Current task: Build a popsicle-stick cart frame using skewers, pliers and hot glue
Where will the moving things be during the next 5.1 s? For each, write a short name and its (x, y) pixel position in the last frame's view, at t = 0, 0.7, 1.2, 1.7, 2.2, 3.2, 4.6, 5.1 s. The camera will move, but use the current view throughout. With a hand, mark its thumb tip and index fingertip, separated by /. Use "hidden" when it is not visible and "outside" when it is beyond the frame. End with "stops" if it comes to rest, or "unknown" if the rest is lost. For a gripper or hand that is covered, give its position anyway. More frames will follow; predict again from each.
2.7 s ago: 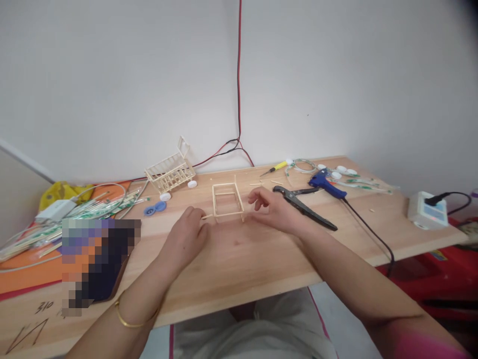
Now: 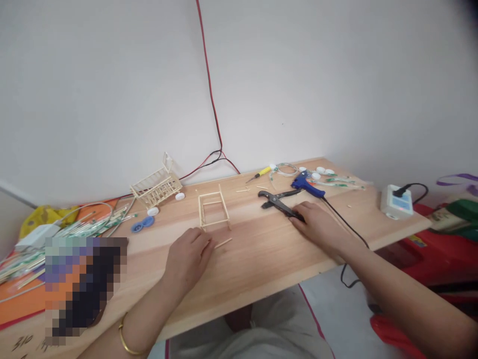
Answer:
blue hot glue gun: (305, 184) (305, 184) (305, 184) (305, 184) (303, 180) (294, 189) (293, 198) (294, 200)
short wooden skewer piece: hidden (207, 195) (207, 205) (217, 222) (221, 221) hidden hidden hidden
clear green-printed plastic wrappers: (327, 182) (327, 182) (327, 182) (327, 182) (310, 185) (271, 190) (264, 192) (269, 199)
left hand: (212, 241)/(210, 244) (195, 202)/(200, 199) (196, 210)/(201, 209) (209, 217)/(212, 216) (217, 225)/(221, 220) (279, 200)/(270, 189) (278, 204)/(276, 207) (271, 207)/(269, 212)
right hand: (291, 217)/(291, 215) (285, 214)/(285, 210) (240, 215)/(235, 216) (291, 194)/(289, 193) (310, 189)/(312, 181) (284, 208)/(281, 205) (282, 214)/(281, 215) (283, 215)/(278, 212)

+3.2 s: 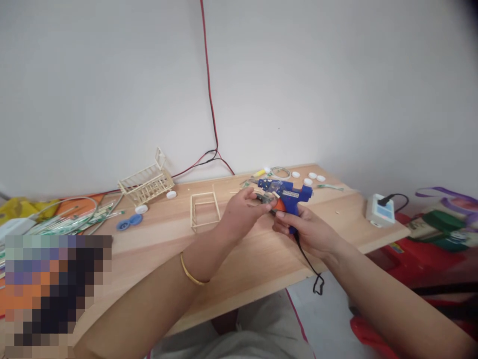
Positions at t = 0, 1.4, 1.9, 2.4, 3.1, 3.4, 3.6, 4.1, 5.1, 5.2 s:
blue hot glue gun: (288, 193) (287, 203) (288, 204) (302, 208) (310, 212) (325, 213) (345, 217) (322, 212) (384, 173) (382, 179)
clear green-printed plastic wrappers: (264, 192) (257, 194) (262, 202) (255, 198) (243, 196) (245, 182) (277, 159) (272, 205) (292, 188) (292, 188)
left hand: (272, 204)/(264, 193) (271, 208)/(269, 210) (264, 211)/(261, 215) (251, 204)/(245, 206) (249, 189)/(245, 194) (250, 175)/(248, 175) (284, 157)/(278, 156) (257, 188)/(258, 191) (273, 180)/(269, 176) (279, 180)/(274, 176)
right hand: (277, 212)/(274, 209) (275, 218)/(273, 219) (275, 219)/(271, 215) (287, 225)/(283, 220) (295, 226)/(291, 216) (312, 227)/(310, 216) (328, 231)/(326, 220) (303, 227)/(309, 220) (357, 187)/(367, 187) (354, 195)/(363, 195)

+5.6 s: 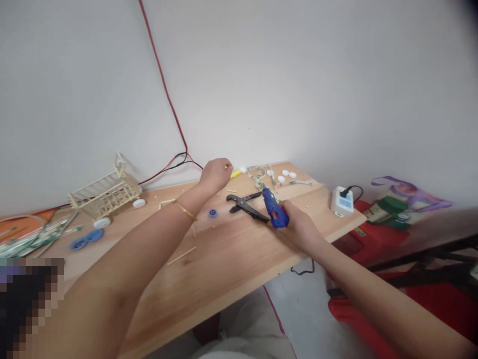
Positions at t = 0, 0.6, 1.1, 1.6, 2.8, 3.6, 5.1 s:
small wooden stick cart frame: (170, 206) (170, 206) (170, 206) (170, 206) (170, 206) (172, 216) (171, 218)
blue hot glue gun: (274, 207) (254, 201) (214, 210) (201, 212) (219, 216) (203, 209) (218, 233)
short wooden skewer piece: hidden hidden (174, 234) (177, 234) (178, 235) (188, 229) hidden
left hand: (230, 169)/(233, 172) (149, 229)/(152, 222) (158, 244)/(165, 234) (162, 242)/(168, 239) (162, 244)/(169, 236) (185, 236)/(185, 233) (185, 233)/(187, 237)
right hand: (274, 221)/(278, 214) (243, 214)/(249, 209) (205, 228)/(210, 221) (196, 232)/(198, 224) (209, 236)/(215, 226) (199, 230)/(202, 222) (213, 251)/(220, 244)

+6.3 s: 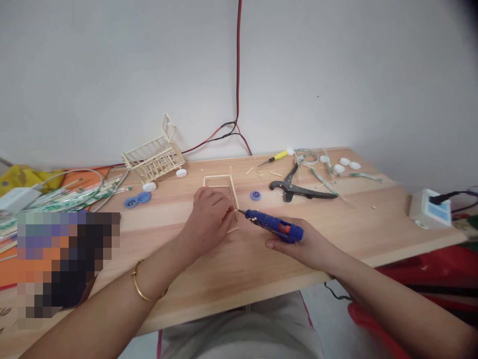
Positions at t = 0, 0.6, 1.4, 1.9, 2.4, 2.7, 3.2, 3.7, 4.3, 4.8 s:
small wooden stick cart frame: (220, 192) (220, 192) (220, 191) (220, 191) (223, 194) (225, 191) (225, 191) (226, 196) (233, 202) (232, 203)
blue hot glue gun: (274, 225) (277, 222) (252, 194) (250, 194) (254, 190) (264, 183) (297, 203) (296, 209) (288, 215) (287, 222)
short wooden skewer piece: hidden hidden hidden hidden (226, 208) (230, 205) (230, 205) (241, 200) hidden hidden
left hand: (232, 210)/(233, 215) (231, 211)/(233, 215) (231, 212)/(233, 215) (233, 211)/(234, 215) (212, 218)/(220, 194) (211, 212)/(221, 202) (211, 208)/(223, 207) (231, 212)/(229, 215) (239, 198)/(248, 204) (245, 203)/(243, 209)
right hand: (266, 244)/(263, 233) (269, 241)/(268, 233) (240, 216)/(244, 212) (240, 217)/(244, 213) (244, 211)/(247, 207) (252, 203)/(256, 198) (279, 223)/(281, 218) (285, 231)/(284, 222) (284, 238)/(279, 228) (286, 244)/(270, 224)

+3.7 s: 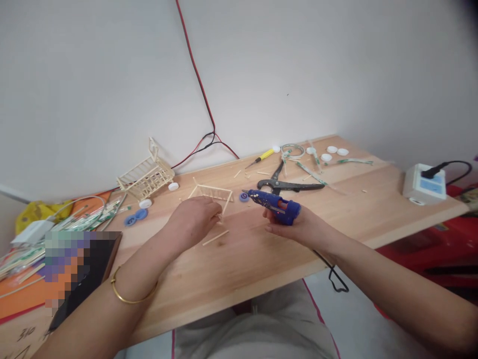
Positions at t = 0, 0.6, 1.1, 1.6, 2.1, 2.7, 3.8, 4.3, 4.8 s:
blue hot glue gun: (275, 205) (269, 213) (268, 219) (264, 219) (263, 220) (261, 220) (272, 225) stops
left hand: (217, 217)/(217, 220) (221, 203)/(232, 207) (230, 207)/(230, 212) (225, 208)/(231, 210) (223, 207)/(231, 209) (222, 208)/(230, 210) (213, 217)/(219, 212) (216, 220)/(220, 218) (216, 220)/(219, 219)
right hand: (268, 228)/(268, 220) (268, 235)/(264, 226) (269, 241)/(254, 223) (263, 240)/(247, 217) (261, 239)/(245, 217) (259, 239)/(243, 216) (239, 207)/(234, 208) (228, 208)/(227, 211) (226, 209)/(227, 212)

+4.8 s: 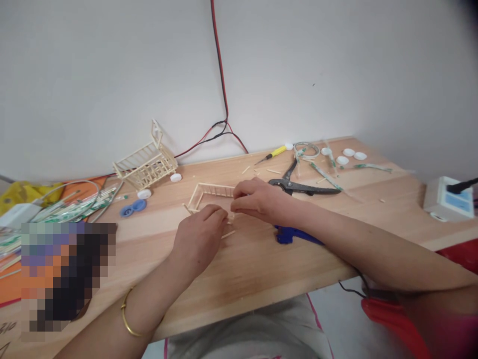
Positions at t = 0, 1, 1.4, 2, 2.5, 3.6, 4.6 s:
short wooden skewer piece: hidden (232, 205) (231, 204) (227, 204) (222, 206) (217, 208) (212, 209)
left hand: (223, 219)/(226, 218) (210, 217)/(216, 208) (222, 222)/(218, 216) (215, 217)/(214, 214) (207, 221)/(208, 209) (204, 219)/(206, 213) (196, 219)/(199, 220)
right hand: (236, 209)/(235, 212) (247, 196)/(242, 191) (240, 196)/(236, 191) (237, 196)/(235, 195) (240, 198)/(239, 196) (237, 202)/(233, 201) (229, 205)/(230, 198)

